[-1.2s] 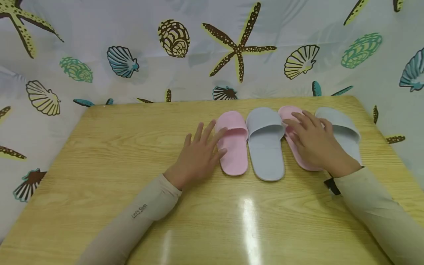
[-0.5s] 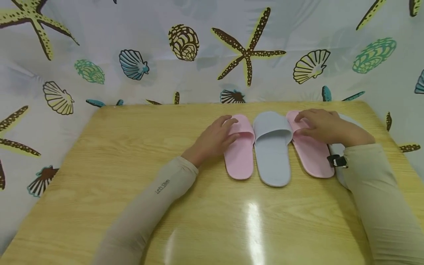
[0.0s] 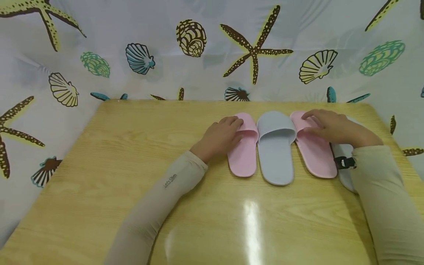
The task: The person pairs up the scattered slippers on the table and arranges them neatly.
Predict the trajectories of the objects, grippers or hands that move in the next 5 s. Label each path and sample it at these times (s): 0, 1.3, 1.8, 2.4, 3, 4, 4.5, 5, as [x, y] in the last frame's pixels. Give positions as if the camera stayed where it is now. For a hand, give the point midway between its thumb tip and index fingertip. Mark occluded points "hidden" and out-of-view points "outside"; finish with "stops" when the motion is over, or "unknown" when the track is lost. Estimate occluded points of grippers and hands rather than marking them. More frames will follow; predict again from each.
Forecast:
pink slipper: [242, 145] [237, 147] [238, 149] [232, 155] [227, 162] [218, 162] [210, 161] [214, 162]
pink slipper: [314, 145] [315, 143] [317, 145] [319, 147] [316, 150] [289, 159] [281, 162] [266, 167]
left hand: [241, 129] [240, 127] [237, 129] [231, 134] [227, 140] [217, 141] [210, 141] [214, 141]
right hand: [297, 125] [301, 123] [305, 125] [306, 124] [305, 126] [282, 136] [275, 138] [261, 143]

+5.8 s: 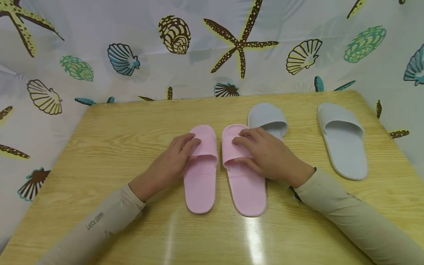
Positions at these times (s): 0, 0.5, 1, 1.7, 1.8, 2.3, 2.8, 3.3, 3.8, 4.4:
pink slipper: [201, 168] [195, 167] [184, 162] [172, 159] [171, 158] [167, 154] [165, 148] [165, 142] [165, 138] [168, 131]
pink slipper: [244, 170] [233, 172] [221, 168] [208, 163] [208, 163] [201, 159] [198, 151] [197, 144] [196, 136] [198, 131]
left hand: [199, 148] [195, 145] [186, 140] [175, 138] unknown
right hand: [235, 151] [226, 150] [215, 144] [200, 143] [200, 143] [194, 139] [191, 132] [189, 126] [190, 118] [192, 114]

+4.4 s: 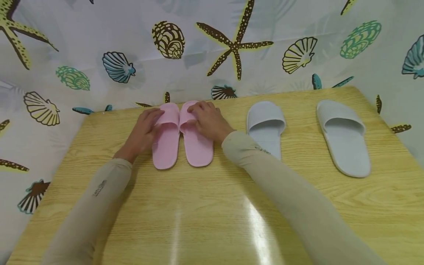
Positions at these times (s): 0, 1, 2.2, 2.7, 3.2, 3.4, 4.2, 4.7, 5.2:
pink slipper: [166, 136] [169, 130] stops
pink slipper: [196, 135] [199, 129] [199, 125] [195, 124] [199, 124] stops
left hand: [165, 118] [170, 114] [173, 121] [179, 133] [186, 142] [190, 148] [226, 146] [240, 134] [256, 131]
right hand: [190, 117] [191, 113] [197, 111] [192, 127] [192, 147] [199, 156] [250, 133] [290, 108] [324, 110]

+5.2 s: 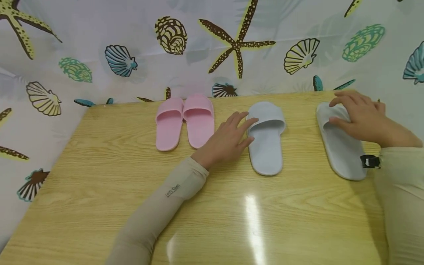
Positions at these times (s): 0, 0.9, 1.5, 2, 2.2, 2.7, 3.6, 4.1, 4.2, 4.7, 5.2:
light gray slipper: [266, 138] [267, 139] [266, 139] [266, 142] [267, 143] [267, 144] [267, 149] [257, 157] [256, 157] [254, 158] [244, 163]
light gray slipper: [341, 141] [344, 142] [338, 143] [327, 144] [327, 144] [325, 143] [313, 146] [294, 155] [292, 155] [284, 156] [272, 161]
left hand: [255, 130] [264, 122] [263, 122] [264, 125] [264, 126] [265, 126] [266, 128] [257, 134] [255, 135] [253, 135] [245, 140]
right hand: [323, 112] [325, 114] [324, 116] [315, 119] [318, 119] [320, 118] [307, 123] [289, 131] [287, 132] [281, 133] [273, 136]

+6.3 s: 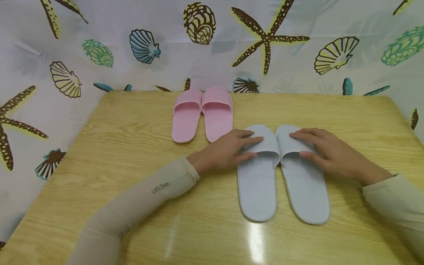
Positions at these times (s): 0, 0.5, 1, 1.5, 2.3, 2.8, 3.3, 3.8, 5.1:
light gray slipper: [258, 172] [248, 175] [245, 162] [242, 154] [253, 143] [254, 137] [253, 132] [251, 128] [250, 123]
light gray slipper: [303, 174] [293, 178] [290, 165] [286, 158] [294, 146] [295, 140] [294, 135] [291, 130] [288, 125]
left hand: [258, 148] [250, 150] [248, 139] [246, 132] [255, 122] [257, 117] [256, 113] [254, 109] [253, 105]
right hand: [293, 145] [286, 148] [281, 138] [278, 131] [285, 119] [287, 115] [284, 110] [281, 106] [278, 102]

